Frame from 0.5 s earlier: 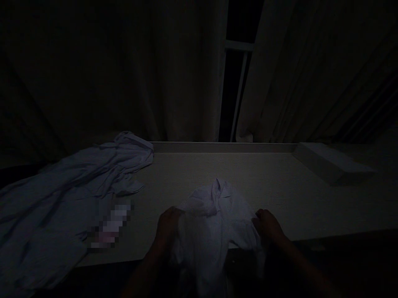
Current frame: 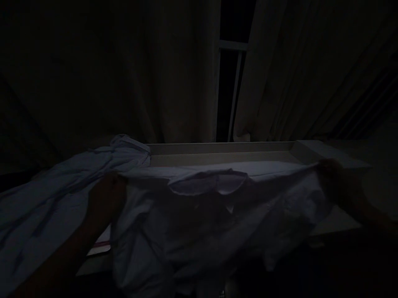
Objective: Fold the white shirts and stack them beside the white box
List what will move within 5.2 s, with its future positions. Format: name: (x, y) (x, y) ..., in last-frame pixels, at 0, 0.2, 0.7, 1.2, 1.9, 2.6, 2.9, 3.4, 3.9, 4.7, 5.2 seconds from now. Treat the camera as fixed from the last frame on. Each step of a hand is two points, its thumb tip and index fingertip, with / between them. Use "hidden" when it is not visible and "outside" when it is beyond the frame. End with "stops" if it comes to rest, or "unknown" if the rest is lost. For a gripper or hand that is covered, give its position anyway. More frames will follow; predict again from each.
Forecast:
white collared shirt: (211, 228) (217, 208) (220, 213) (215, 218) (215, 223) (212, 220) (210, 218) (214, 218) (212, 218) (210, 219) (210, 221)
left hand: (121, 177)/(124, 182) (138, 143)/(137, 152) (182, 187)/(179, 182) (186, 251)/(184, 235) (197, 201)/(194, 196) (191, 174)/(190, 176) (187, 171)/(183, 170) (200, 201)/(194, 194) (204, 185)/(198, 180) (203, 189)/(194, 182) (203, 191)/(198, 187)
right hand: (320, 167)/(319, 163) (319, 128)/(318, 124) (258, 184)/(257, 180) (249, 239)/(246, 235) (244, 210)/(248, 210) (227, 177)/(227, 177) (226, 176)/(225, 171) (247, 186)/(248, 186) (223, 183)/(222, 179) (218, 184)/(221, 179) (214, 191)/(214, 190)

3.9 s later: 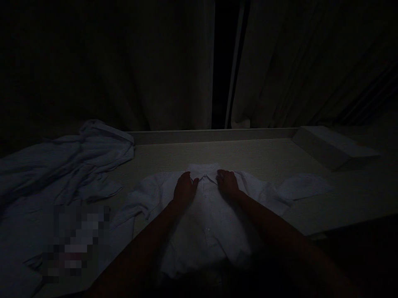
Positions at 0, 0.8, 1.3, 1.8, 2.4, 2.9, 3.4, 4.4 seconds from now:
left hand: (197, 180)/(190, 174) (196, 185)/(185, 176) (196, 187)/(191, 182) (195, 189)/(195, 186) (198, 190)/(198, 185) (202, 193)/(199, 187) (187, 173)/(184, 168) (187, 171)/(185, 172)
right hand: (219, 177)/(217, 173) (214, 179)/(216, 172) (209, 187)/(209, 186) (206, 189)/(201, 184) (203, 191)/(202, 187) (208, 175)/(209, 170) (214, 164)/(215, 166) (215, 164)/(220, 165)

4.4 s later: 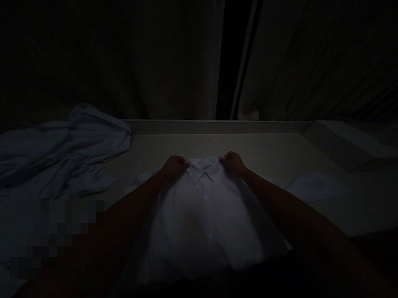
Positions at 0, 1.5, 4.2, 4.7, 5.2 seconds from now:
white collared shirt: (208, 215) (198, 220) (205, 219) stops
left hand: (189, 166)/(186, 166) (169, 173)/(171, 169) unknown
right hand: (220, 159)/(225, 160) (200, 152)/(198, 153) (216, 198)/(215, 185) (215, 200)/(207, 190) (204, 191)/(199, 186)

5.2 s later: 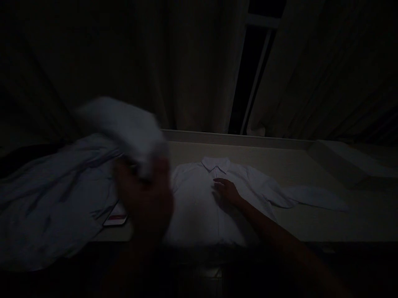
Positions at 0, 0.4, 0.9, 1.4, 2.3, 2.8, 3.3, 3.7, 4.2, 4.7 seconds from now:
white collared shirt: (215, 207) (215, 205) (215, 206) (212, 203) (212, 204) (210, 204) (209, 204) (204, 205) (204, 207) (207, 205)
right hand: (217, 184)/(213, 181) (251, 178)/(239, 179) (226, 159)/(223, 155) (236, 170)/(232, 170) (244, 184)/(246, 182) (245, 185)/(248, 177) (245, 182)/(251, 174) (181, 172)/(184, 168) (173, 166)/(174, 164) (220, 184)/(219, 177)

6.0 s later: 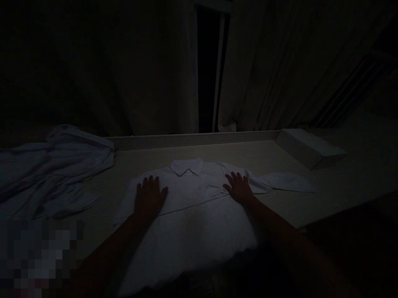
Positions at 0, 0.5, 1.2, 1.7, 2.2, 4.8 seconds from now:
right hand: (225, 186)/(227, 175) (266, 184)/(269, 179) (274, 185)/(275, 185) (304, 183)/(314, 183) (292, 146)/(291, 139) unknown

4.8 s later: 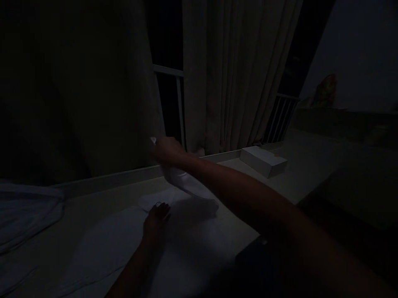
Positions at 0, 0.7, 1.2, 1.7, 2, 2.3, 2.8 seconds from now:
white collared shirt: hidden (158, 255) (158, 257) (157, 259) (157, 256) (160, 248) (160, 246)
left hand: (161, 205)/(169, 201) (106, 258)/(105, 246) unknown

